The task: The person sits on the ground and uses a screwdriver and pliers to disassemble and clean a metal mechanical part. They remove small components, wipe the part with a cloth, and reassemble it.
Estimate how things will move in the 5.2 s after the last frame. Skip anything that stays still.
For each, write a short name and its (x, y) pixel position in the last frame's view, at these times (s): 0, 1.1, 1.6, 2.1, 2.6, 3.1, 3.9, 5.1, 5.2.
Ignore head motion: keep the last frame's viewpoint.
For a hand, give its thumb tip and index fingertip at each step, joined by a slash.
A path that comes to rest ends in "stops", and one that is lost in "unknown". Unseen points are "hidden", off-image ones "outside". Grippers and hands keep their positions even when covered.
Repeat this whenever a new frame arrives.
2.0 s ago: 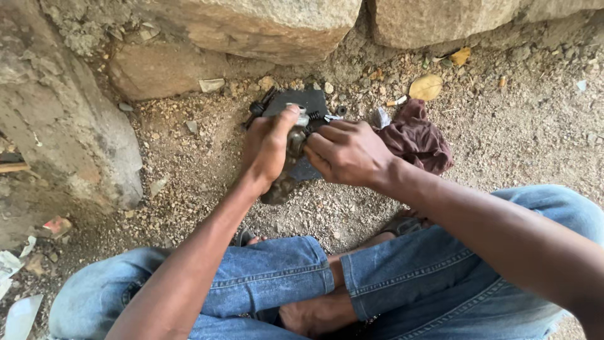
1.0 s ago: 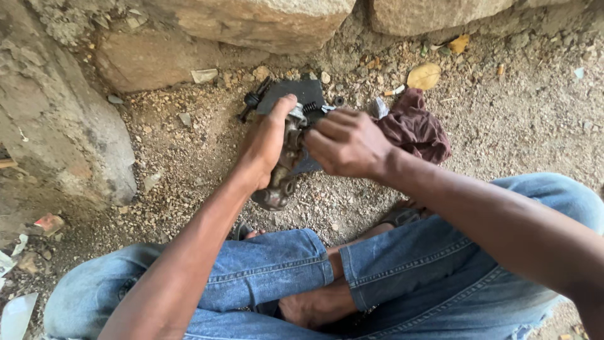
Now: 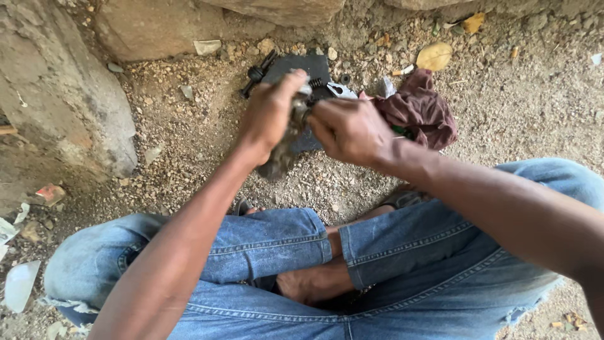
metal brake master cylinder body: (291, 132) (291, 114) (299, 101) (295, 97) (284, 124) (285, 124) (293, 133) stops
small blue piece of sandpaper: hidden hidden hidden hidden (309, 111) (338, 100) (321, 107) hidden hidden
left hand: (313, 57)/(306, 100) (312, 52)/(319, 78) (330, 65)/(315, 100) (324, 60)/(319, 90) (276, 45)/(306, 85) (255, 42)/(304, 78) (274, 50)/(309, 90) (277, 53)/(309, 88) (276, 55)/(305, 87)
right hand: (317, 116)/(327, 128) (321, 111)/(329, 125) (317, 115)/(318, 131) (324, 115)/(325, 131) (315, 109)/(322, 127) (335, 113)/(329, 91) (321, 110)/(325, 100) (321, 120)/(314, 117) (317, 113)/(313, 117)

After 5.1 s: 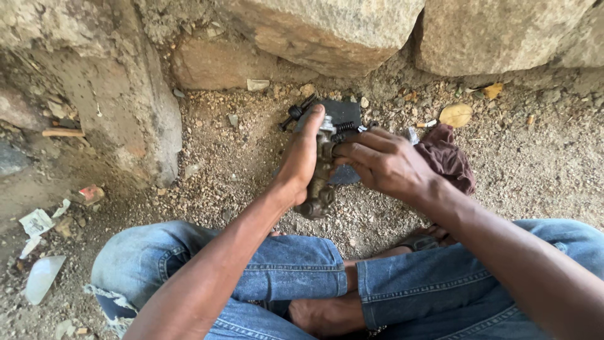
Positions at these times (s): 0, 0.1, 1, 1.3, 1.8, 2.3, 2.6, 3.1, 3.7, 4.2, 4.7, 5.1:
metal brake master cylinder body: (322, 167) (321, 167) (316, 173) (319, 135) (327, 141) (326, 141) (317, 178) (319, 181) (324, 175) (322, 172) (325, 176) (324, 156)
left hand: (320, 97)/(342, 129) (320, 98)/(338, 128) (326, 97)/(339, 139) (337, 103)/(338, 115) (357, 120)/(343, 111) (368, 138)/(348, 113) (328, 108)/(340, 137) (324, 111)/(341, 147) (313, 108)/(331, 139) (313, 97)/(329, 135) (322, 95)/(334, 132) (341, 86)/(341, 121)
right hand: (348, 158)/(342, 154) (344, 152)/(339, 154) (348, 148)/(331, 155) (335, 146)/(331, 152) (342, 158)/(334, 151) (341, 156)/(333, 149) (348, 157)/(335, 160) (348, 158)/(335, 162) (349, 153)/(335, 157) (349, 154)/(337, 160) (355, 158)/(338, 159) (354, 142)/(337, 149)

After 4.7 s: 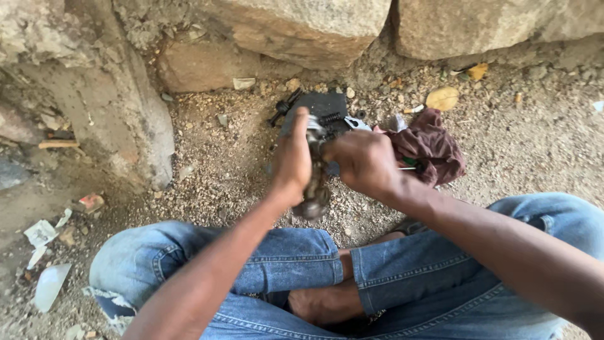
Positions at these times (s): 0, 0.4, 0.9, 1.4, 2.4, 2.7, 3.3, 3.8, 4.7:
metal brake master cylinder body: (314, 168) (312, 148) (316, 152) (299, 148) (302, 124) (299, 140) (302, 158) (302, 148) (292, 158)
small blue piece of sandpaper: hidden hidden (330, 139) hidden hidden hidden hidden hidden (332, 159)
left hand: (304, 88)/(321, 125) (322, 77)/(327, 113) (300, 92)/(330, 118) (274, 86)/(315, 115) (316, 120)/(321, 121) (281, 107)/(318, 109) (266, 103)/(323, 120) (259, 99)/(304, 115) (254, 110)/(293, 127)
right hand: (345, 149)/(328, 151) (343, 133)/(327, 142) (339, 137)/(333, 148) (353, 139)/(351, 137) (341, 167)/(321, 145) (362, 160)/(341, 147) (340, 152)/(340, 141) (343, 165)/(352, 155) (371, 161)/(361, 153)

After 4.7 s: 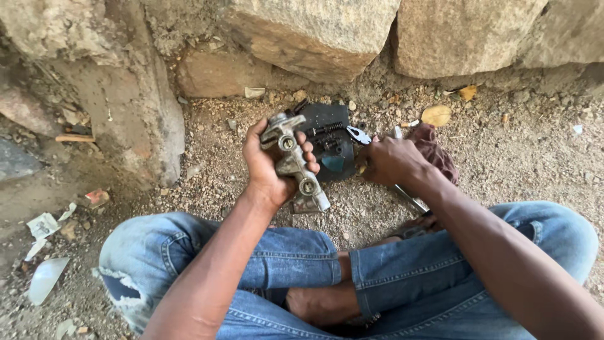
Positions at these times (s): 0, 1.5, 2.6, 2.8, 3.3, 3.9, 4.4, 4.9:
metal brake master cylinder body: (295, 162) (315, 176) (315, 177) (307, 171) (294, 165) (308, 170) (308, 172) (316, 181)
green-handled screwdriver: hidden (355, 136) (363, 135) (378, 123) (349, 150) (347, 150) (335, 152) (348, 148)
left hand: (263, 116)/(298, 133) (290, 135)/(320, 147) (294, 129)/(324, 145) (281, 121)/(315, 136) (261, 119)/(310, 114) (280, 120)/(315, 126) (281, 126)/(314, 143) (302, 131)/(328, 154)
right hand: (369, 173)/(359, 165) (357, 144)/(352, 138) (363, 138)/(360, 143) (377, 124)/(377, 131) (346, 154)/(341, 149) (348, 154)/(348, 150) (326, 157)/(329, 147) (342, 160)/(344, 157)

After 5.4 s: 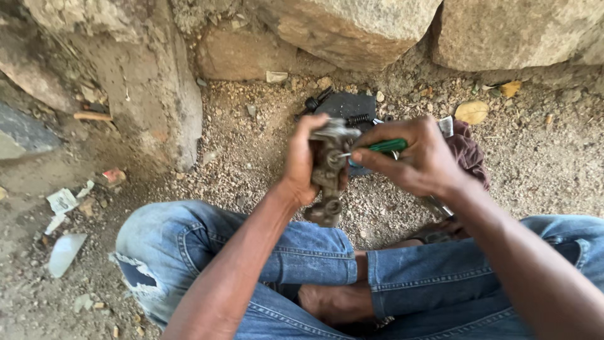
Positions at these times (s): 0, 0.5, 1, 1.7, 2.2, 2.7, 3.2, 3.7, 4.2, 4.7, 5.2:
metal brake master cylinder body: (329, 172) (327, 176) (322, 162) (322, 161) (321, 160) (321, 161) (320, 163) (315, 159) (320, 155) (324, 160) (328, 167)
green-handled screwdriver: (374, 148) (360, 166) (342, 153) (382, 141) (395, 126) (385, 145) (396, 138) (387, 132) (385, 140) (365, 145) (345, 150)
left hand: (321, 118)/(346, 133) (345, 131)/(343, 158) (302, 107)/(329, 123) (307, 105)/(334, 127) (295, 103)/(344, 110) (289, 104)/(344, 109) (291, 108)/(345, 104) (282, 104)/(341, 100) (294, 105)/(325, 109) (296, 119)/(318, 117) (307, 117)/(340, 123)
right hand: (360, 157)/(361, 153) (358, 172)/(351, 165) (340, 161)/(340, 149) (374, 144)/(372, 142) (385, 130)/(385, 120) (382, 147)/(375, 145) (380, 139)/(380, 144) (382, 129)/(377, 132) (376, 137)/(377, 135) (342, 149)/(347, 153) (351, 153)/(350, 150)

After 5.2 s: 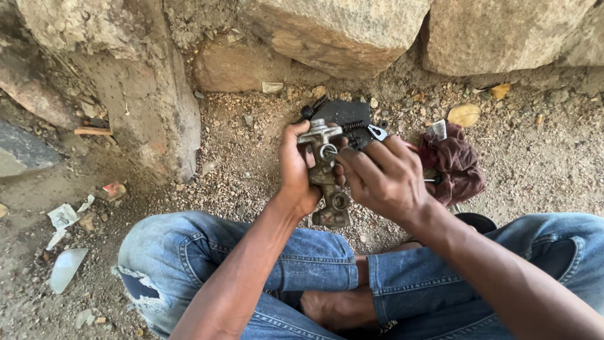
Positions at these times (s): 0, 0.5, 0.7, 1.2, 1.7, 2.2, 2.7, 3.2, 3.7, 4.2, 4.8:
metal brake master cylinder body: (326, 174) (324, 171) (321, 168) (318, 168) (310, 164) (316, 167) (323, 168) (327, 176) (321, 173) (327, 172) (333, 177)
green-handled screwdriver: (342, 156) (373, 149) (382, 138) (372, 141) (368, 155) (365, 154) (353, 160) (350, 168) (364, 164) (352, 168) hidden
left hand: (303, 126)/(336, 130) (307, 122)/(335, 128) (297, 120)/(329, 119) (284, 121)/(327, 118) (274, 121)/(324, 111) (282, 120)/(329, 107) (291, 120)/(322, 118) (307, 124)/(346, 127) (294, 119)/(345, 115) (299, 123)/(347, 118) (309, 131)/(334, 135)
right hand: (347, 158)/(346, 156) (359, 154)/(363, 146) (370, 139)/(372, 134) (362, 149)/(358, 145) (365, 158)/(359, 155) (362, 151)/(360, 149) (344, 160)/(343, 153) (343, 163)/(344, 162) (353, 160)/(352, 155) (342, 167)/(348, 163) (345, 161)/(349, 161)

